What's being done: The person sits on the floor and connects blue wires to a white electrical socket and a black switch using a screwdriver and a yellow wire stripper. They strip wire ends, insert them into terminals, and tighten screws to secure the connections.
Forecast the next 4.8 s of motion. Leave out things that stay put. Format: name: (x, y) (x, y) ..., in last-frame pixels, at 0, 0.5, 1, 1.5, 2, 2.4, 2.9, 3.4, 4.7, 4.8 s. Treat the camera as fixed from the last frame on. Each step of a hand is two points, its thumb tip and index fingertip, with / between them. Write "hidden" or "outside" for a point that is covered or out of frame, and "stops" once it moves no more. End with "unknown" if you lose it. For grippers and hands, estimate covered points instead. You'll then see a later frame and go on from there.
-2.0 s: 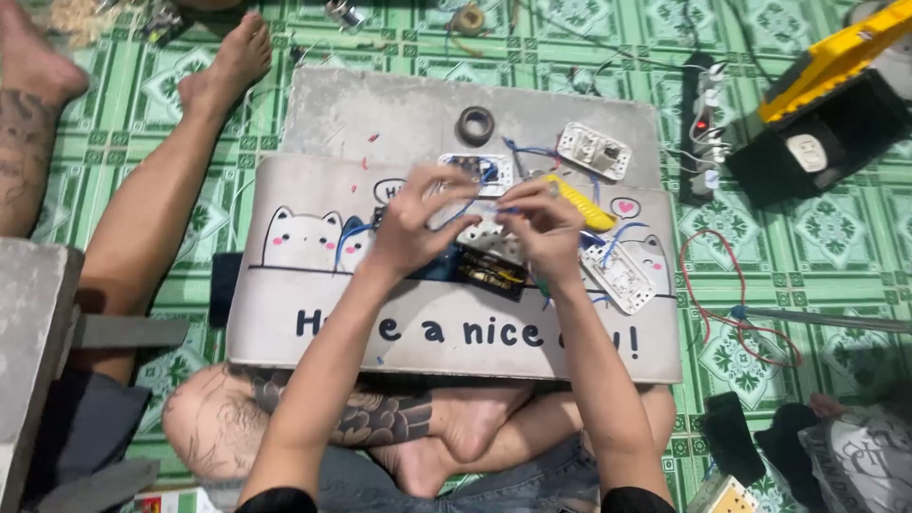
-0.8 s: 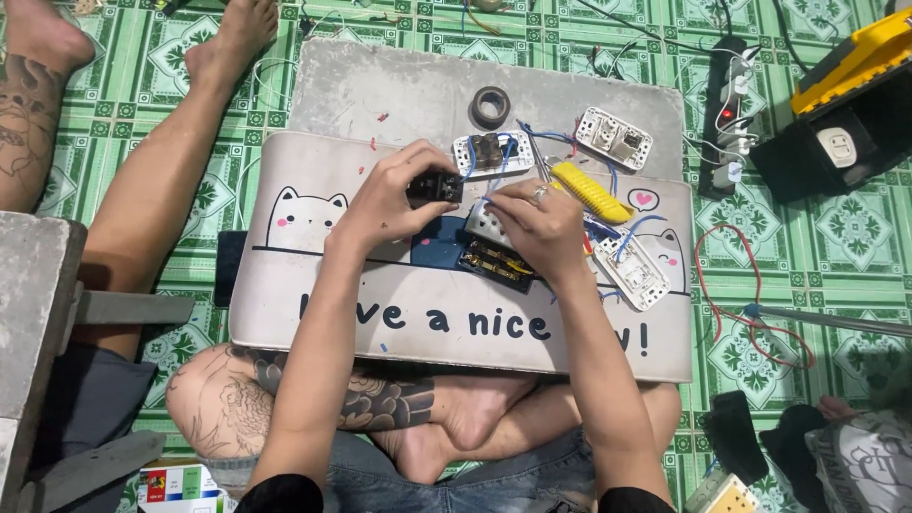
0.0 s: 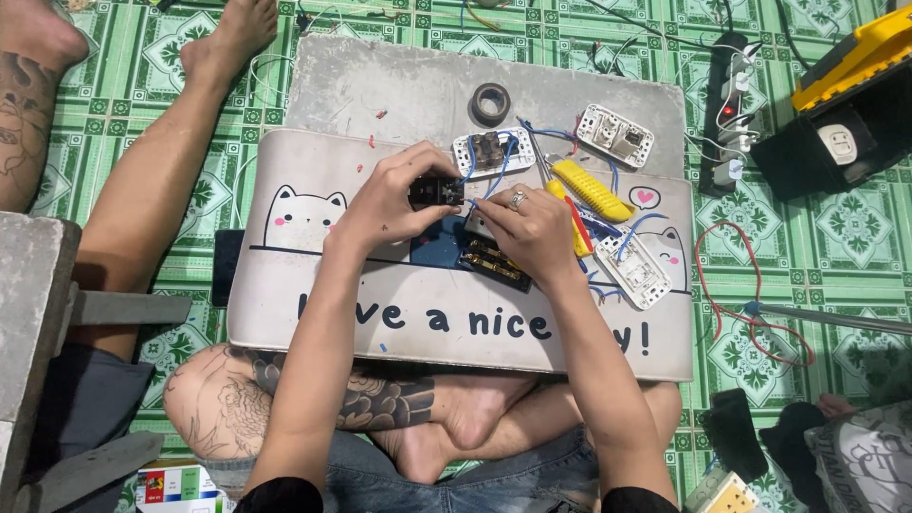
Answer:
black switch: (436, 191) (437, 192) (435, 197) (436, 199) (447, 200) (457, 205) (449, 204) stops
short blue wire: (473, 205) (469, 210) (484, 201) (487, 195) (483, 195) (495, 201) (497, 196) (477, 201) (483, 192) (488, 185)
left hand: (458, 209)/(461, 176) (456, 210)/(460, 177) (464, 214)/(467, 174) (467, 193)/(476, 198) (472, 195)/(480, 196) (477, 190)/(481, 193) (474, 206)/(479, 198) (465, 196)/(453, 175) (457, 172)/(448, 185) (461, 179)/(453, 189)
right hand: (478, 203)/(477, 208) (474, 205)/(474, 214) (489, 199)/(488, 203) (492, 202)/(492, 201) (487, 206)/(488, 205) (492, 202)/(500, 188) (510, 189)/(510, 197) (481, 201)/(485, 204) (498, 194)/(498, 197) (504, 186)/(503, 192)

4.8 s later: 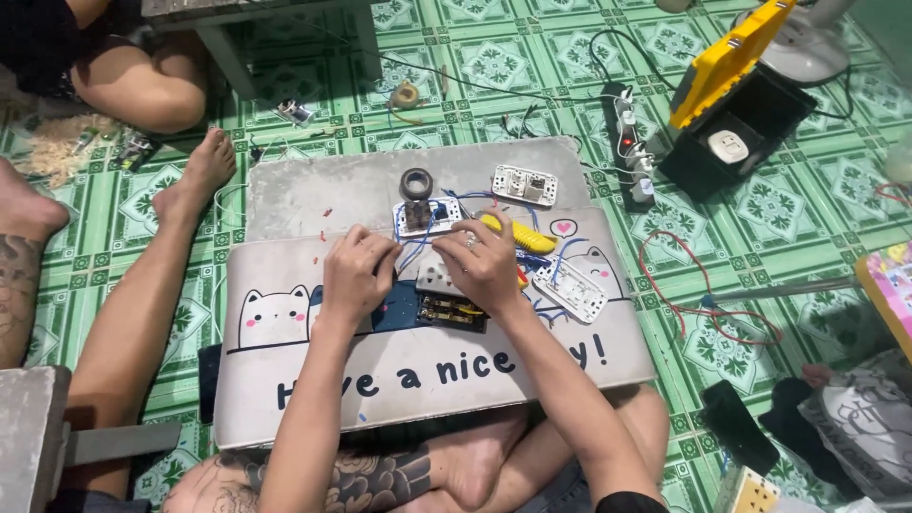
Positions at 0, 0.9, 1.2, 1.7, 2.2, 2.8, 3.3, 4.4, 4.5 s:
black switch: (387, 267) (382, 268) (375, 273) (374, 264) (374, 251) (377, 256) stops
short blue wire: (420, 244) (417, 267) (447, 262) (448, 267) (423, 249) (408, 266) (416, 272) stops
left hand: (399, 244)/(396, 254) (411, 252)/(404, 255) (371, 245)/(363, 239) (385, 278)/(375, 257) (402, 260)/(386, 234) (402, 264)/(397, 237) (407, 272)/(404, 252) stops
right hand: (434, 242)/(434, 246) (421, 277)/(422, 274) (441, 245)/(441, 242) (442, 243)/(432, 226) (434, 262)/(417, 229) (424, 275)/(400, 261) (430, 280)/(405, 266) stops

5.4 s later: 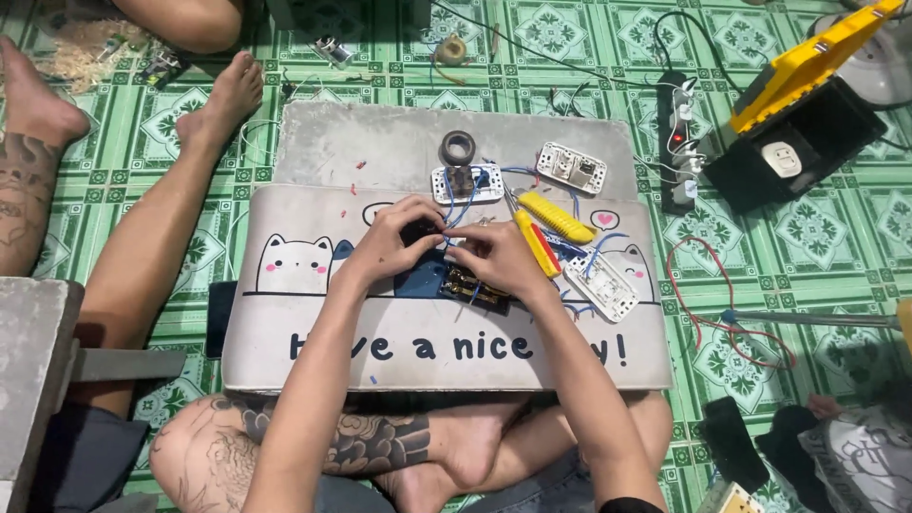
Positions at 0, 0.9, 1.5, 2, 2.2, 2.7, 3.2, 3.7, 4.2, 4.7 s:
black switch: (419, 231) (430, 239) (432, 233) (432, 233) (435, 235) (438, 235) (435, 228) stops
short blue wire: (452, 245) (460, 237) (455, 236) (458, 246) (462, 249) (468, 247) (492, 239) (492, 239) (492, 239) hidden
green-handled screwdriver: hidden hidden hidden hidden hidden hidden (518, 278) (514, 277) (463, 202) (433, 210)
right hand: (450, 250)/(442, 233) (451, 249)/(452, 240) (457, 238)/(452, 233) (463, 245)/(458, 237) (466, 242)/(460, 235) (468, 244)/(466, 227) (554, 252)/(559, 250) (518, 294)/(531, 288) (468, 206)/(470, 195) (441, 215)/(434, 205)

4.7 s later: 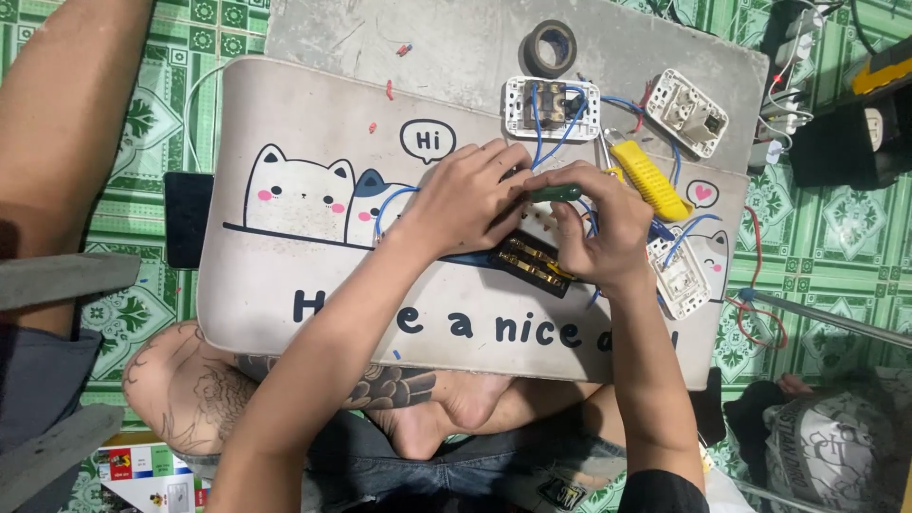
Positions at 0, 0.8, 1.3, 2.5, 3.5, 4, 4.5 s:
black switch: (510, 181) (512, 183) (514, 184) (515, 184) (515, 213) stops
right hand: (555, 196)/(549, 180) (556, 190)/(544, 179) (559, 195)/(529, 194) (550, 193)/(527, 192) (592, 220)/(602, 222) (575, 220)/(597, 212) (574, 222)/(591, 222)

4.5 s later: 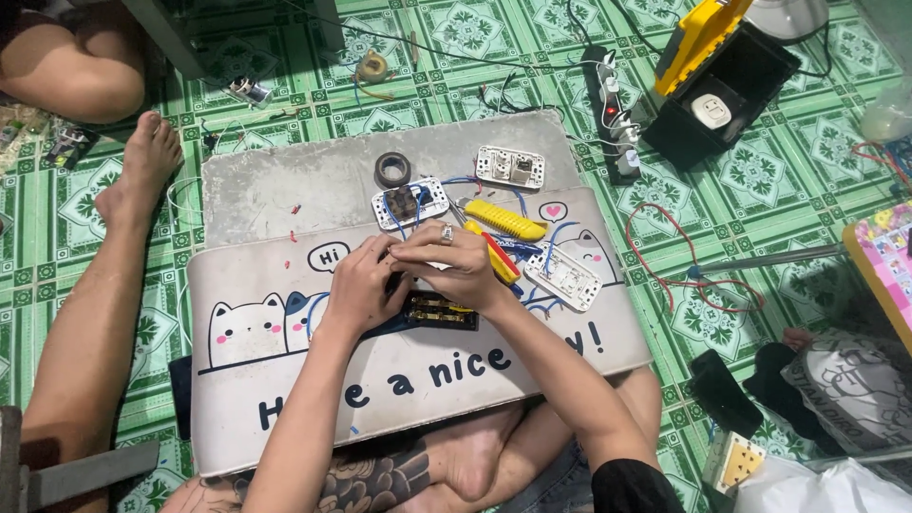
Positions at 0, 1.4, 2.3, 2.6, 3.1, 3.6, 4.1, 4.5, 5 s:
black switch: (393, 279) (396, 286) (395, 270) (393, 266) stops
green-handled screwdriver: hidden hidden (391, 260) (381, 269) stops
left hand: (412, 271)/(404, 264) (416, 270)/(414, 243) (408, 274)/(407, 262) (407, 271)/(403, 263) (402, 272)/(399, 266) (408, 273)/(402, 263) stops
right hand: (392, 263)/(390, 257) (408, 271)/(393, 258) (392, 257)/(387, 254) (382, 271)/(379, 272) (376, 275)/(372, 278) (377, 278)/(372, 279) (389, 269)/(387, 270) (389, 269)/(384, 266) (386, 267)/(378, 268)

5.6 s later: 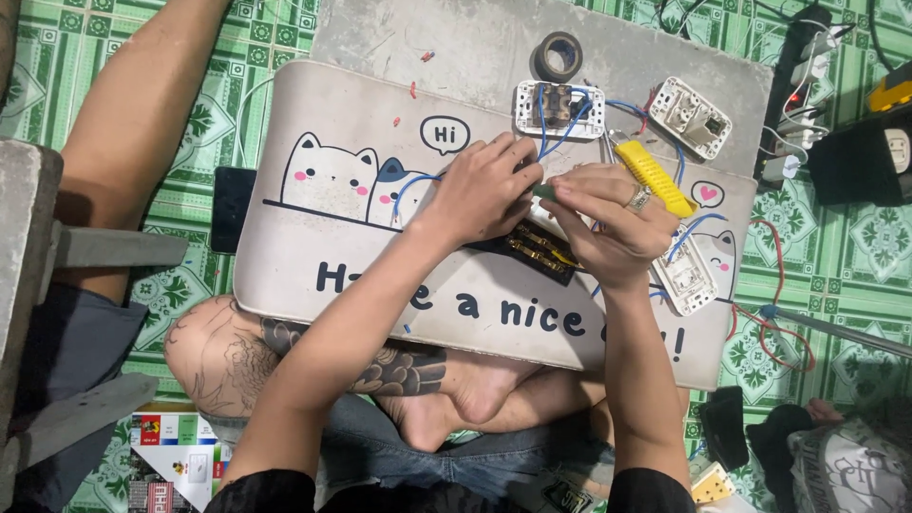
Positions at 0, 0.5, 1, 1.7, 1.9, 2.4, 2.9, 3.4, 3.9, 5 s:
black switch: (520, 174) hidden hidden (512, 182) (509, 174) (510, 174) (510, 173) (508, 171) (509, 177) (502, 177)
short blue wire: hidden hidden hidden (587, 170) (587, 170) (587, 170) (559, 183) (573, 175) (571, 172) hidden
green-handled screwdriver: (543, 191) (542, 182) (544, 188) (576, 182) (610, 177) hidden hidden hidden hidden hidden
left hand: (528, 195)/(532, 178) (527, 193)/(528, 177) (527, 192)/(527, 179) (525, 192)/(524, 173) (517, 183)/(524, 171) (532, 170)/(544, 159) (535, 179)/(542, 166) (535, 182)/(544, 153) (545, 171)/(543, 174) (480, 398)/(544, 387)
right hand: (543, 193)/(549, 193) (549, 192)/(548, 193) (542, 188)/(549, 193) (581, 179)/(595, 181) (626, 170)/(645, 167) (605, 169)/(596, 154) (576, 179)/(577, 191) (603, 173)/(590, 173) (595, 166)/(583, 174) unknown

